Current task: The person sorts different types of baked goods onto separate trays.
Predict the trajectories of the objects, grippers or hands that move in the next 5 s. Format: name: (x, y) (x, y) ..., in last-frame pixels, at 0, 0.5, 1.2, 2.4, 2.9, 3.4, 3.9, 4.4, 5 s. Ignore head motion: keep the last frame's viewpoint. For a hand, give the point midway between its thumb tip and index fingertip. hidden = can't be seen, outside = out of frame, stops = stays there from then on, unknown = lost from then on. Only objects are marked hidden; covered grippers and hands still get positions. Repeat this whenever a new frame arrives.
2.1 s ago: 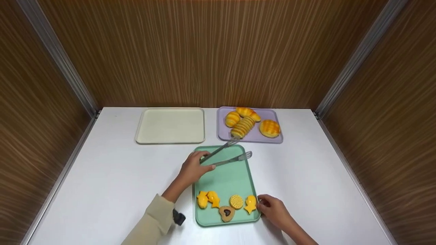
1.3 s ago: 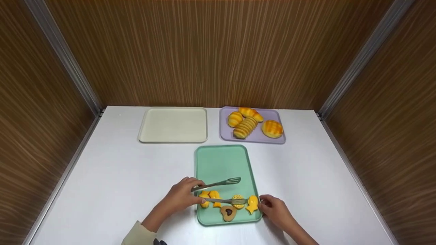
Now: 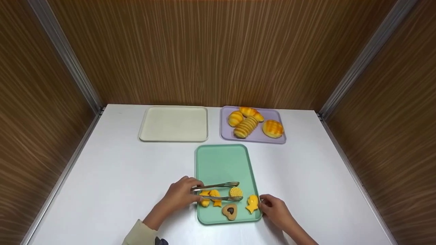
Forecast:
metal tongs: (216, 192) (217, 192) (205, 165) (186, 138) (187, 143) (191, 163) (195, 187) (188, 202) (184, 199)
round yellow cracker: (236, 193) (236, 191) (224, 159) (197, 129) stops
left hand: (208, 192) (208, 191) (199, 169) (184, 143) (183, 149) (185, 169) (187, 190) (181, 205) (175, 201)

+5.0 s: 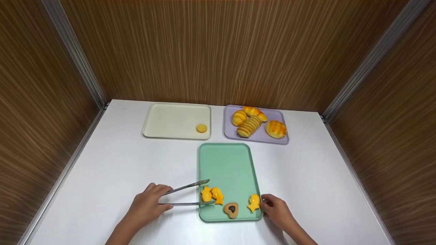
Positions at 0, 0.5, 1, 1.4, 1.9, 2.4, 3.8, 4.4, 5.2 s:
metal tongs: (186, 195) (189, 194) (194, 187) (194, 185) (193, 185) (192, 184) (183, 151) (177, 136) (178, 129)
yellow fish-shaped cookie: (206, 195) (207, 193) (213, 183) (213, 183) (213, 182) (212, 179) (199, 143) (187, 128) (187, 121)
yellow fish-shaped cookie: (217, 195) (217, 195) (223, 186) stops
left hand: (177, 197) (181, 194) (187, 188) (186, 186) (186, 187) (186, 185) (177, 157) (173, 143) (176, 135)

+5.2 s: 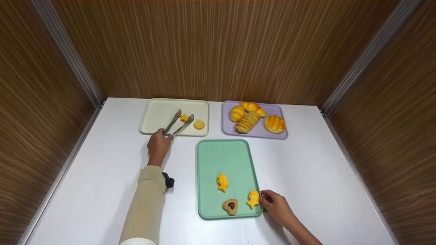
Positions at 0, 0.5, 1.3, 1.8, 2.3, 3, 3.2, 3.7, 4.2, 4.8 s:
metal tongs: (176, 126) (177, 125) (198, 162) (203, 184) (203, 187) (203, 187) (203, 186) (200, 180) (194, 168) (181, 150)
yellow fish-shaped cookie: (222, 182) (222, 182) (222, 182) (222, 182) (223, 183) (223, 182) (223, 181) (220, 174) (213, 161) (198, 140)
left hand: (174, 132) (174, 132) (190, 167) (194, 184) (194, 188) (194, 188) (194, 188) (191, 182) (185, 172) (175, 155)

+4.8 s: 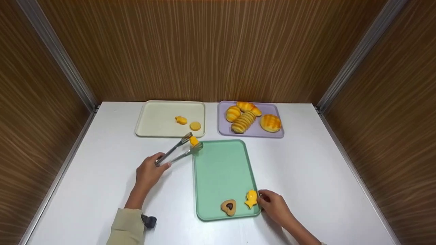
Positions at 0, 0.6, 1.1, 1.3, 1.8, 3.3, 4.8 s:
metal tongs: (178, 152) (170, 137) (171, 129) (172, 128) (172, 128) (228, 195) (226, 192)
yellow fish-shaped cookie: (194, 142) (181, 126) (181, 120) stops
left hand: (172, 158) (166, 143) (167, 135) (168, 133) (167, 135) (220, 192) (218, 189)

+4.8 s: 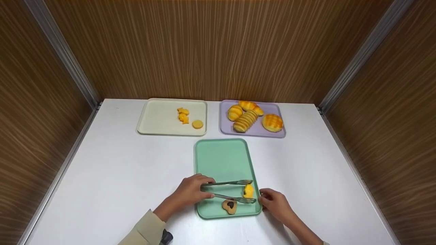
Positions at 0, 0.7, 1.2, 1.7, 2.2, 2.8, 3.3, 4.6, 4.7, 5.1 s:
metal tongs: (227, 191) (216, 177) (196, 157) (174, 143) (164, 134) (156, 126) (164, 131) (208, 199) (207, 202) (205, 199)
yellow fish-shaped cookie: (249, 191) (237, 174) (215, 149) (189, 131) (174, 124) (162, 116) stops
left hand: (219, 188) (207, 177) (188, 161) (169, 147) (160, 140) (154, 133) (160, 140) (198, 199) stops

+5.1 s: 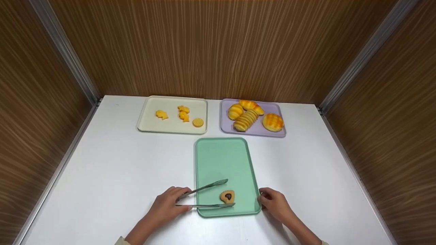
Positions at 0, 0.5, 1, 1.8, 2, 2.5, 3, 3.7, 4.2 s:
metal tongs: (204, 197) (206, 201) (206, 199) (204, 198) (204, 197) (201, 190) (197, 175) (175, 144) (163, 132)
heart-shaped cookie with dark center: (228, 197) (228, 199) (228, 197) (227, 195) (227, 196) (225, 187) (220, 170) (194, 138) (177, 125)
left hand: (196, 197) (198, 200) (197, 199) (195, 197) (195, 197) (193, 191) (189, 177) (170, 149) (160, 138)

